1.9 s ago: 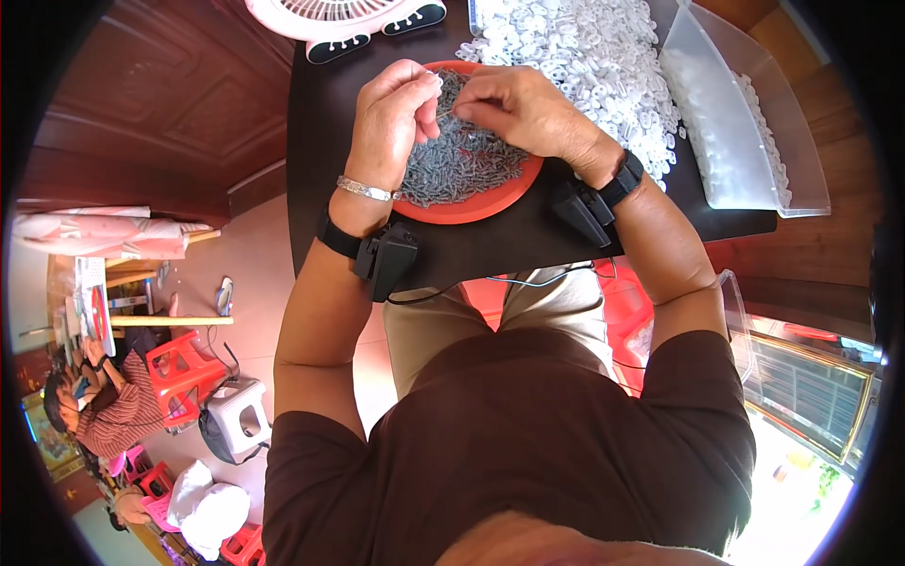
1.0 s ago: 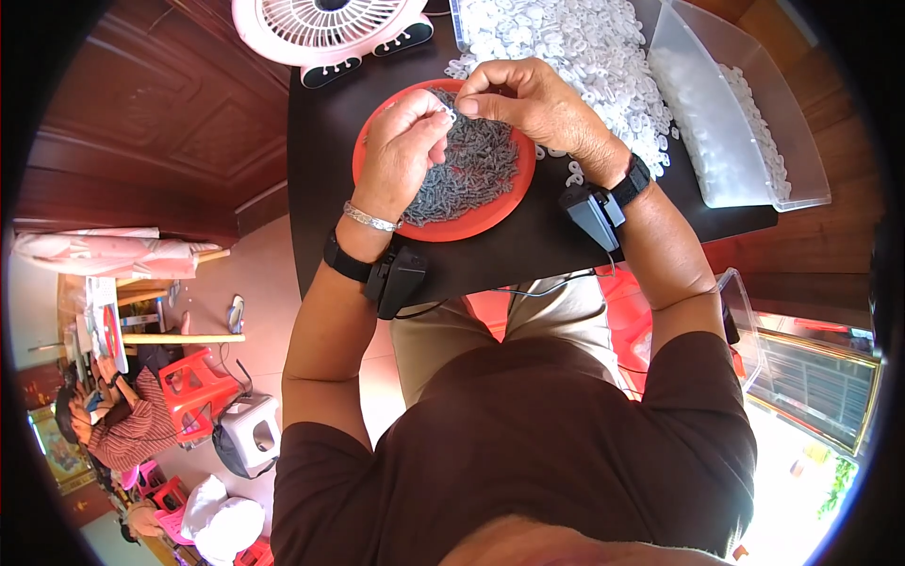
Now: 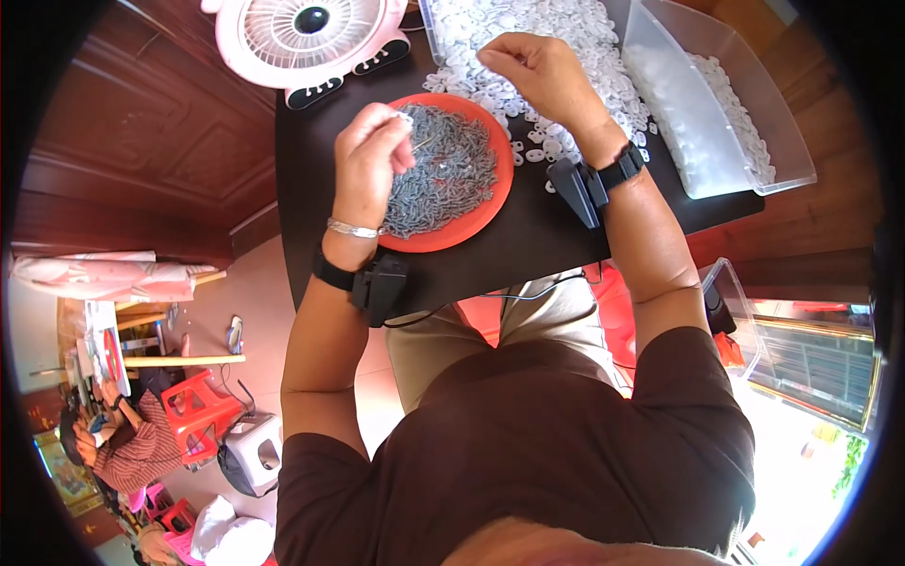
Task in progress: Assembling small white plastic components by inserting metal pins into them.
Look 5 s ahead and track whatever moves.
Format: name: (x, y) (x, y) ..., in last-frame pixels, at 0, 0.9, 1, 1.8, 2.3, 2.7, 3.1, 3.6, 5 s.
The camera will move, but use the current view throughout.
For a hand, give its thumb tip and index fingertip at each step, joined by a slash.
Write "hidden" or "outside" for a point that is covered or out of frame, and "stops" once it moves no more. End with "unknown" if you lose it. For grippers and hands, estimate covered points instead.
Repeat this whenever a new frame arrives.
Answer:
small white plastic piece: (406, 120) (408, 120) (410, 120) (408, 116) (417, 125) stops
left hand: (403, 119)/(411, 132) (404, 120)/(412, 136) (405, 119)/(412, 135) (399, 117)/(415, 126) (411, 125)/(418, 139) stops
right hand: (482, 64)/(483, 60) (501, 86)/(501, 83) (502, 83)/(499, 78) (439, 115)/(436, 112) (441, 104)/(434, 100) stops

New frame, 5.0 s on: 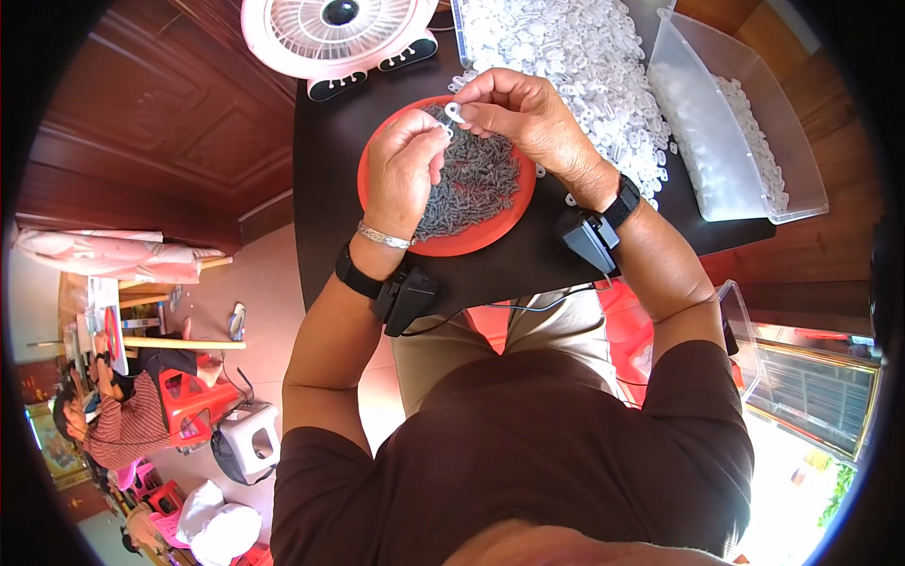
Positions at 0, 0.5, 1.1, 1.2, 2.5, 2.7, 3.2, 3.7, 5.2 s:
small white plastic piece: (455, 112) (452, 118) (449, 129) (449, 130) hidden hidden hidden hidden hidden
right hand: (466, 114)/(458, 108) (465, 119)/(457, 113) (451, 147)/(445, 120) (451, 149)/(445, 121) (633, 14)/outside (614, 30)/outside (560, 91)/(561, 87) (529, 93)/(534, 93) (460, 128)/(448, 121)

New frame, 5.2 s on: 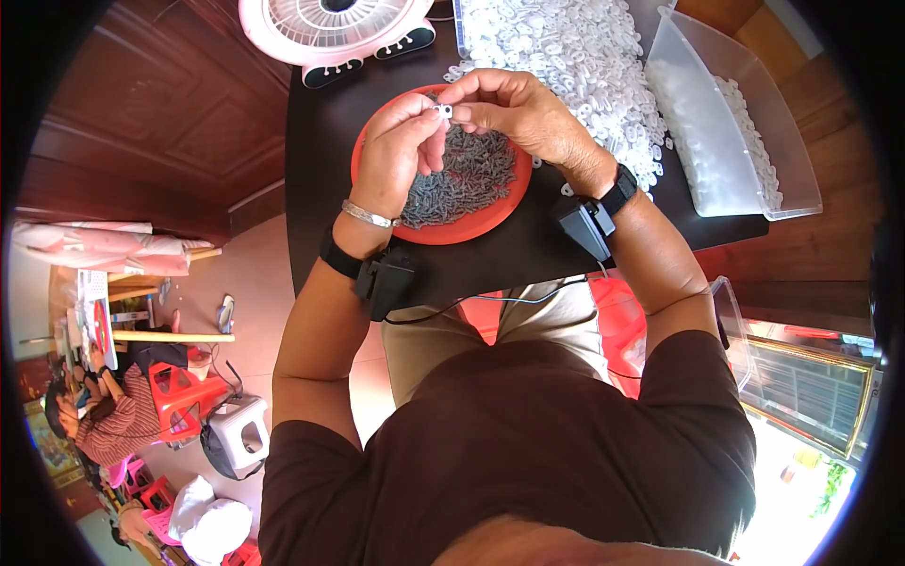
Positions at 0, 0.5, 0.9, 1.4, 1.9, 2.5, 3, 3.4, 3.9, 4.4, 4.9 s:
small white plastic piece: (444, 110) (448, 119) (430, 109) (408, 97) (414, 104) (447, 118) (451, 122) (455, 127) (438, 113) (443, 117) (451, 123)
thin grey metal pin: hidden hidden hidden hidden (433, 139) (456, 103) (450, 112) (449, 121) (447, 132) hidden hidden
left hand: (435, 109)/(444, 128) (441, 117)/(457, 135) (432, 113)/(449, 126) (405, 98)/(417, 112) (408, 101)/(417, 118) (444, 115)/(449, 135) (449, 123)/(448, 139) (452, 130)/(451, 146) (434, 114)/(436, 131) (437, 115)/(439, 135) (447, 122)/(447, 139)
right hand: (458, 116)/(445, 109) (454, 121)/(454, 117) (451, 123)/(442, 108) (448, 171)/(439, 146) (454, 138)/(450, 132) (464, 95)/(461, 111) (458, 108)/(455, 116) (460, 115)/(467, 117) (542, 55)/(545, 52) (529, 73)/(531, 67) (483, 81)/(468, 75)

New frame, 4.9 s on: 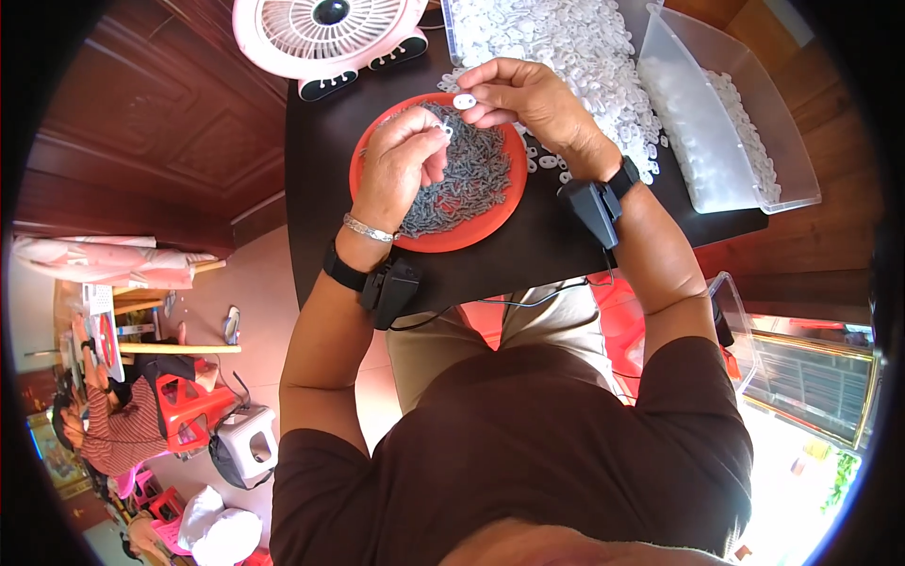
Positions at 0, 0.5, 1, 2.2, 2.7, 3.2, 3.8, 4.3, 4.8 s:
small white plastic piece: (464, 102) (454, 116) (454, 115) (449, 121) (451, 117) (449, 121) (441, 120) (443, 125) (443, 130)
left hand: (442, 131)/(442, 148) (431, 124)/(438, 141) (436, 132)/(436, 155) (430, 126)/(435, 143) (438, 137)/(437, 158) (441, 138)/(437, 160) (435, 129)/(440, 151) (430, 122)/(445, 136) (427, 120)/(440, 138)
right hand: (476, 89)/(461, 84) (457, 106)/(447, 105) (459, 106)/(447, 105) (455, 110)/(451, 109) (458, 105)/(453, 104) (457, 113)/(449, 108) (449, 134)/(435, 117) (443, 147)/(430, 119) (437, 151)/(437, 124)

